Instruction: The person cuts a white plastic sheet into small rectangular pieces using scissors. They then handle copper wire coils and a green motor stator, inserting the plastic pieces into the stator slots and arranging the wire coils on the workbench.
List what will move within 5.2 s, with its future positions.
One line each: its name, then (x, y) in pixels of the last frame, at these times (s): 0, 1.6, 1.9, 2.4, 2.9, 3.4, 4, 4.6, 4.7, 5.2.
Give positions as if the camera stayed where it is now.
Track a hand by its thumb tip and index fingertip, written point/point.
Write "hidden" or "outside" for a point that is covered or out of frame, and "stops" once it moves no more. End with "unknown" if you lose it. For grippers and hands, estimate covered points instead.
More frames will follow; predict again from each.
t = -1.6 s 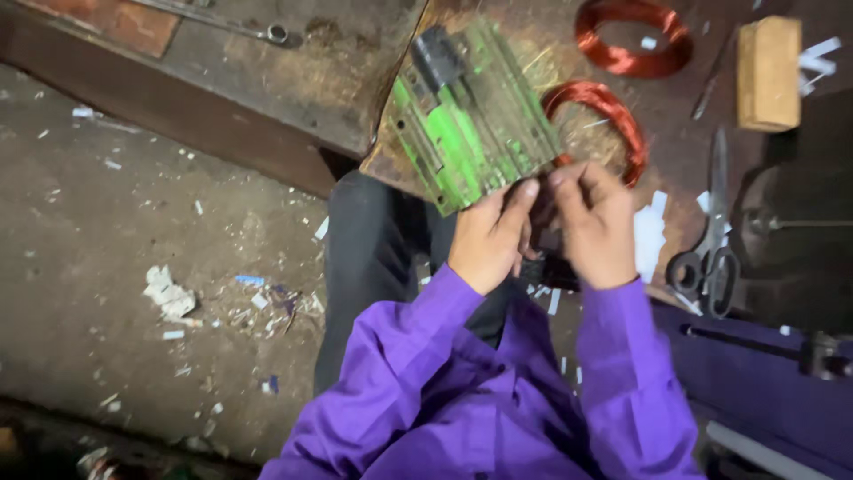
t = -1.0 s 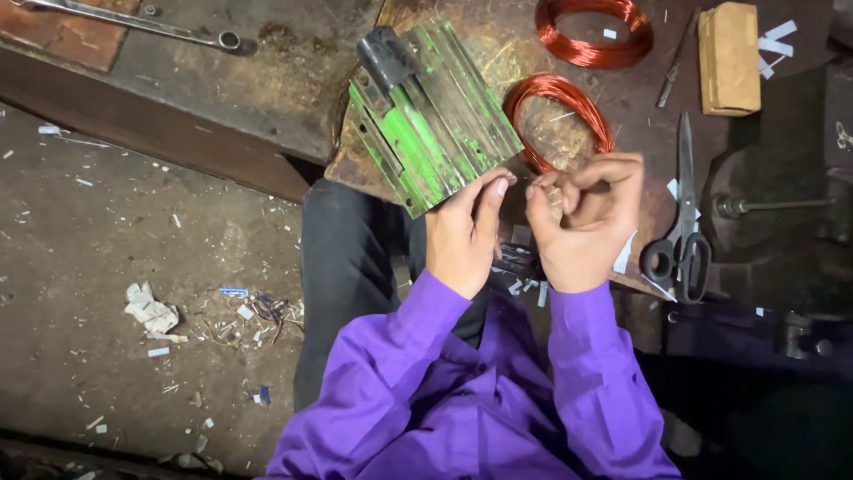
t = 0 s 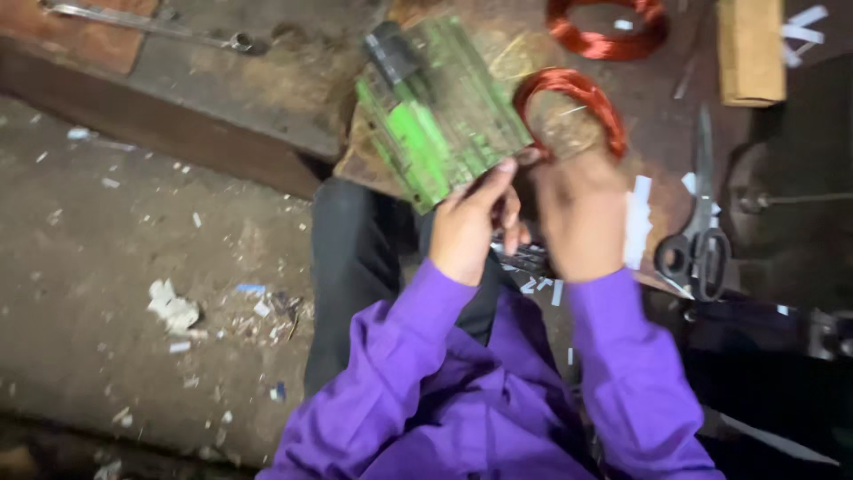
green motor stator: (441, 113) (493, 91) (476, 117) (478, 98) (481, 79) (485, 66) (477, 94) (504, 90) (507, 95) (518, 76)
left hand: (511, 172)/(533, 167) (551, 161)/(551, 141) (535, 170)/(534, 156) unknown
right hand: (541, 167)/(545, 160) outside outside outside unknown

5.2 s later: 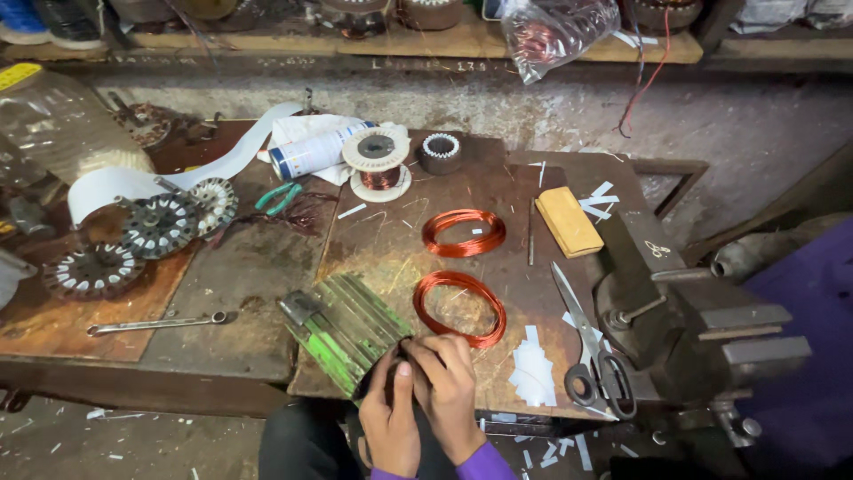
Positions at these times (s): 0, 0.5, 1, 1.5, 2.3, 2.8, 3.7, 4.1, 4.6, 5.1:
green motor stator: (345, 332) (349, 335) (320, 350) stops
copper wire coil: (460, 309) (460, 309) (460, 309) (460, 309) (460, 309) (460, 309) (443, 331) (462, 367) (504, 393) (485, 433)
left hand: (404, 369)/(397, 347) (422, 394)/(396, 360) (411, 470)/(409, 455) (401, 467)/(403, 456) (417, 460)/(420, 454) (404, 388)/(408, 344) (422, 385)/(430, 369) (450, 366)/(449, 373) (440, 381)/(451, 402) (419, 408)/(424, 437)
right hand: (407, 366)/(411, 344) (412, 368)/(412, 348) (440, 400)/(447, 396) (438, 410)/(440, 395) (443, 371)/(436, 338) (439, 357)/(440, 342) (442, 354)/(445, 339) (467, 400)/(464, 388) (520, 429)/(512, 410) (531, 445)/(526, 428)

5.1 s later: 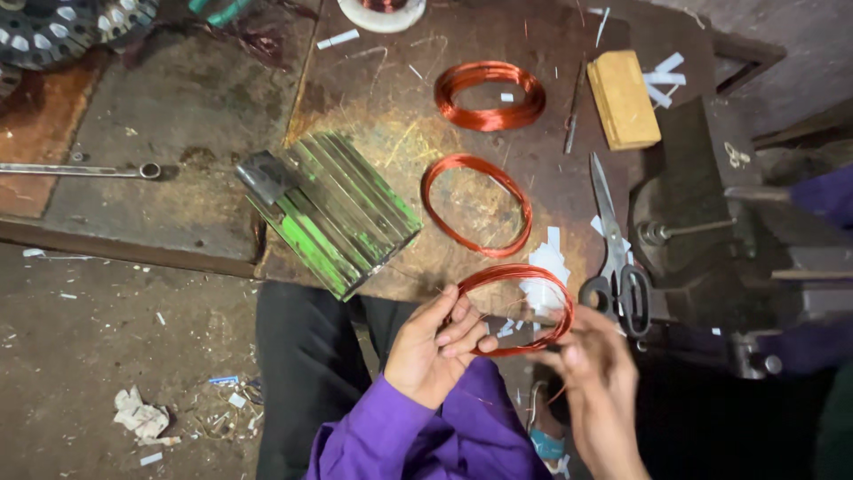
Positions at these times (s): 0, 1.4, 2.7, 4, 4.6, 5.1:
copper wire coil: (513, 311) (504, 333) (478, 332) (471, 321) (461, 320) (460, 319)
left hand: (447, 284)/(452, 316) (454, 314)/(487, 328) (410, 301)/(400, 352) (435, 360)/(434, 340) (367, 312)/(415, 320) (369, 304)/(405, 339)
right hand: (575, 339)/(568, 318) (552, 304)/(552, 332) (547, 294)/(558, 340) (530, 292)/(538, 322) (527, 285)/(522, 317) (531, 272)/(513, 305)

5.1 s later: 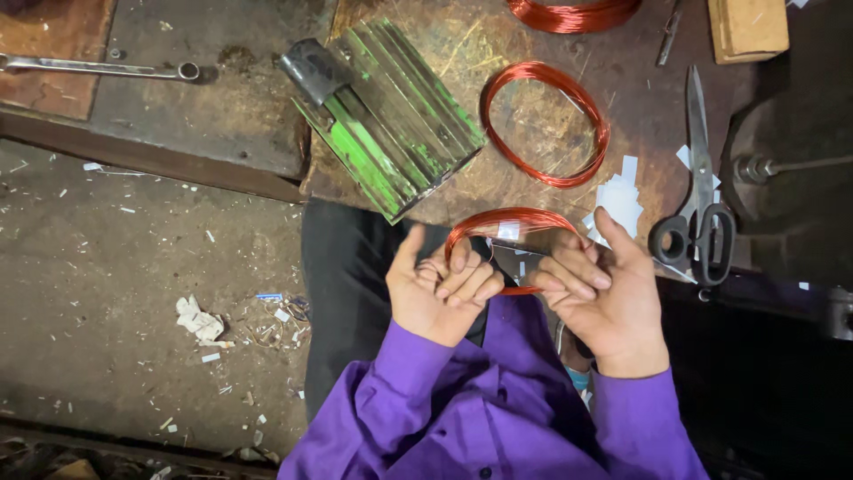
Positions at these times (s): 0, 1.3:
copper wire coil: (514, 251) (473, 251)
right hand: (604, 207)/(577, 242) (473, 231)/(482, 221)

